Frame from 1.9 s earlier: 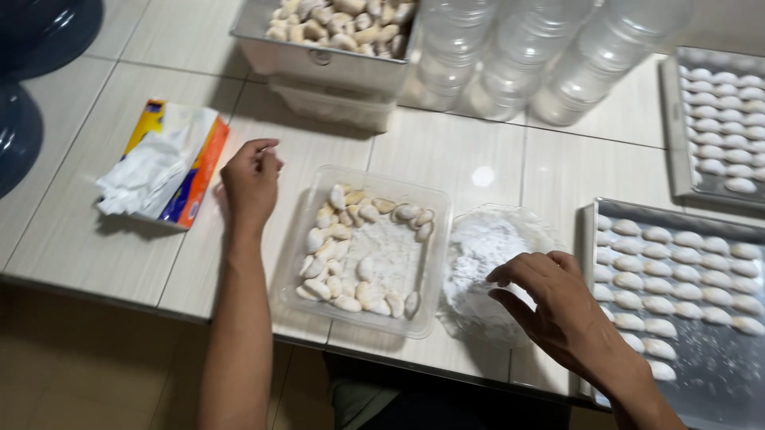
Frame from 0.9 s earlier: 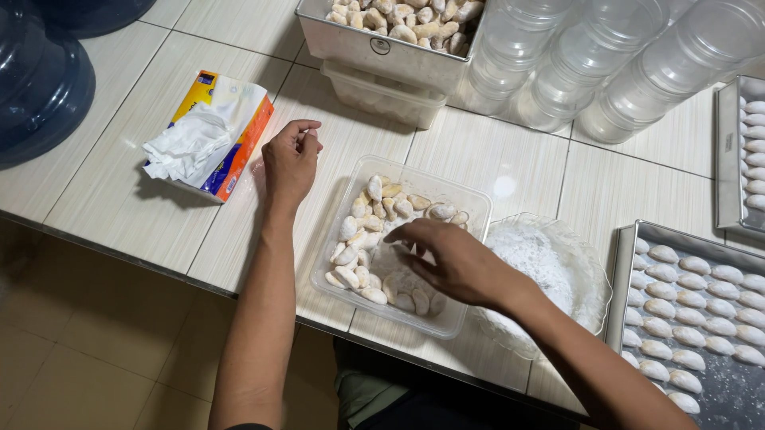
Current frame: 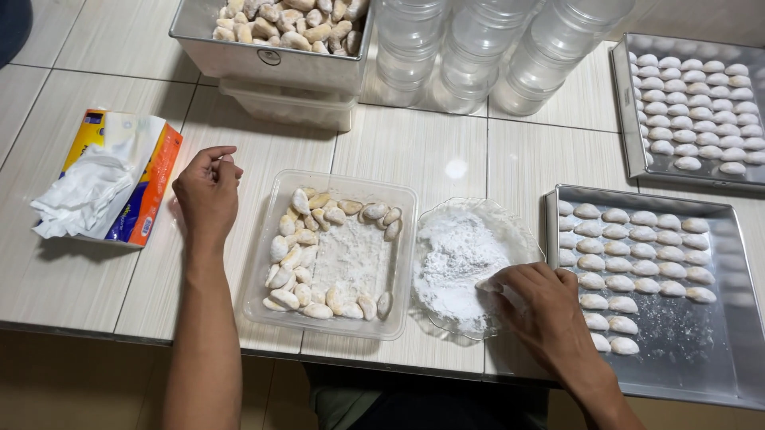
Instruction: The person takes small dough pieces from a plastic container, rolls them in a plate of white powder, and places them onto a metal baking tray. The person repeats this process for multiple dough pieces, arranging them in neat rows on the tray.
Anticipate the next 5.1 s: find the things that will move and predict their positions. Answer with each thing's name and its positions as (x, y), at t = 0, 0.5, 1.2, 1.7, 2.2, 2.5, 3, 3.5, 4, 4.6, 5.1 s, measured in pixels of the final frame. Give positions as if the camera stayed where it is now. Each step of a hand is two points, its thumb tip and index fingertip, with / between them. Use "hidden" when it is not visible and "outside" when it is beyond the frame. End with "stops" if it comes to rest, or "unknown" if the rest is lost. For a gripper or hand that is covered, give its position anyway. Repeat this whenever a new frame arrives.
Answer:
small crescent dough piece: (488, 285) (476, 282) (433, 281) (470, 291) (454, 294) (466, 297) (458, 297) (468, 298) (471, 292) (471, 290) (485, 293)
right hand: (493, 300)/(493, 292) (477, 298)/(484, 293) (438, 289)/(433, 280) (477, 303)/(471, 294) (453, 302)/(449, 300) (466, 301)/(472, 304) (463, 301)/(469, 304) (473, 304)/(479, 303) (481, 300)/(479, 292) (474, 299)/(474, 290) (486, 298)/(483, 292)

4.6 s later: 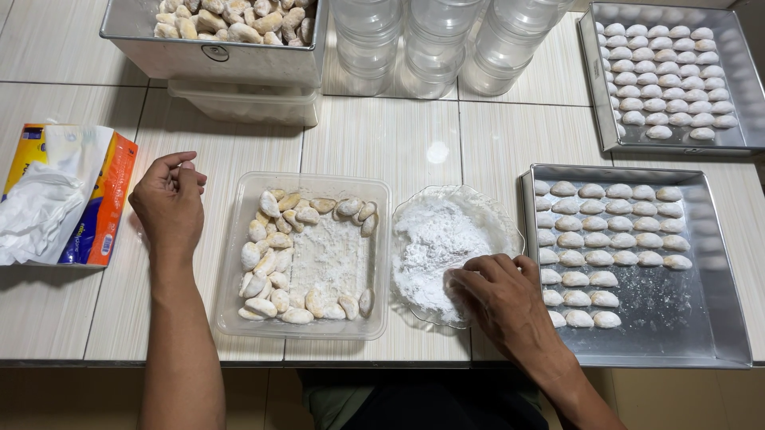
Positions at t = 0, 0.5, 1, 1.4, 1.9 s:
small crescent dough piece: (452, 278) (466, 281) (468, 279) (472, 276) (475, 276)
right hand: (455, 288)/(454, 279) (466, 286)/(463, 279) (468, 287)/(471, 279) (480, 274)/(477, 271) (480, 275)/(481, 273)

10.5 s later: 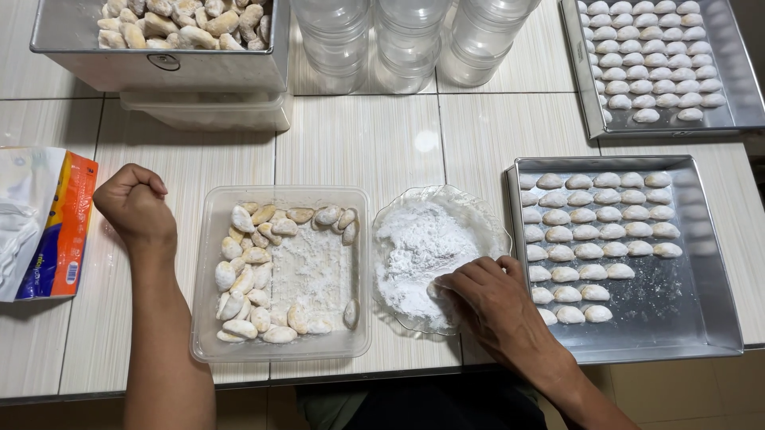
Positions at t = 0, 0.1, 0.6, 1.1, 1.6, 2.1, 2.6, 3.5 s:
small crescent dough piece: (435, 289) (435, 288) (431, 289) (433, 285) (443, 284) (453, 283) (463, 283) (466, 283)
left hand: (152, 201)/(166, 192) (151, 197)/(165, 190) (155, 180)/(172, 172) (151, 173)/(167, 162) (147, 168)/(155, 148) (149, 173)/(162, 154) (153, 175)/(164, 154) (156, 174)/(167, 153)
right hand: (449, 294)/(441, 290) (451, 292)/(441, 288) (432, 290)/(436, 288) (441, 280)/(442, 283) (444, 288)/(444, 281) (457, 290)/(459, 284) (456, 285)/(463, 287) (450, 284)/(446, 266)

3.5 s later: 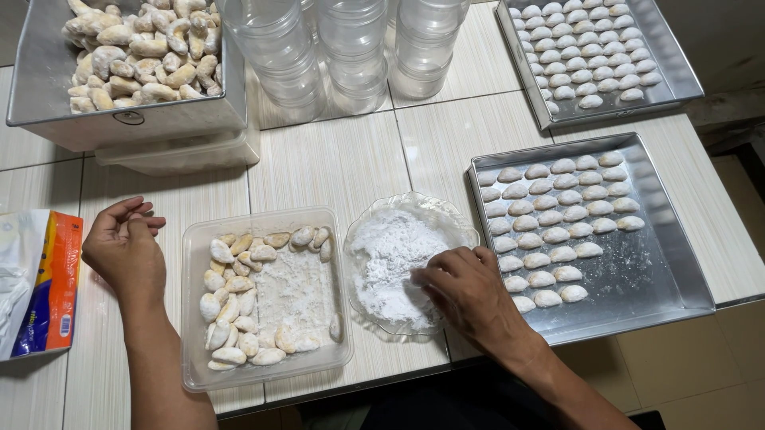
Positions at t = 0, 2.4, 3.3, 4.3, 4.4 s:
small crescent dough piece: (418, 279) (589, 273) stops
right hand: (420, 285)/(413, 268) (598, 283)/(596, 268) (319, 333)/(303, 326) (293, 339)/(288, 332) (291, 339)/(287, 331)

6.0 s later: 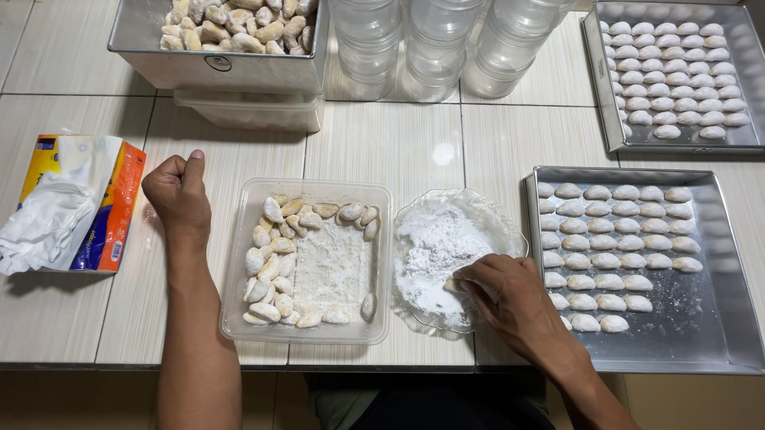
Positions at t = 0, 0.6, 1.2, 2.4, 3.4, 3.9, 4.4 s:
small crescent dough piece: (454, 284) (457, 289) (443, 287) (459, 282) (463, 282) stops
right hand: (463, 288)/(457, 278) (464, 300)/(459, 287) (444, 292)/(450, 293) (477, 288)/(460, 278) (471, 293)/(465, 284) (482, 290)/(481, 281) (480, 289)/(477, 282)

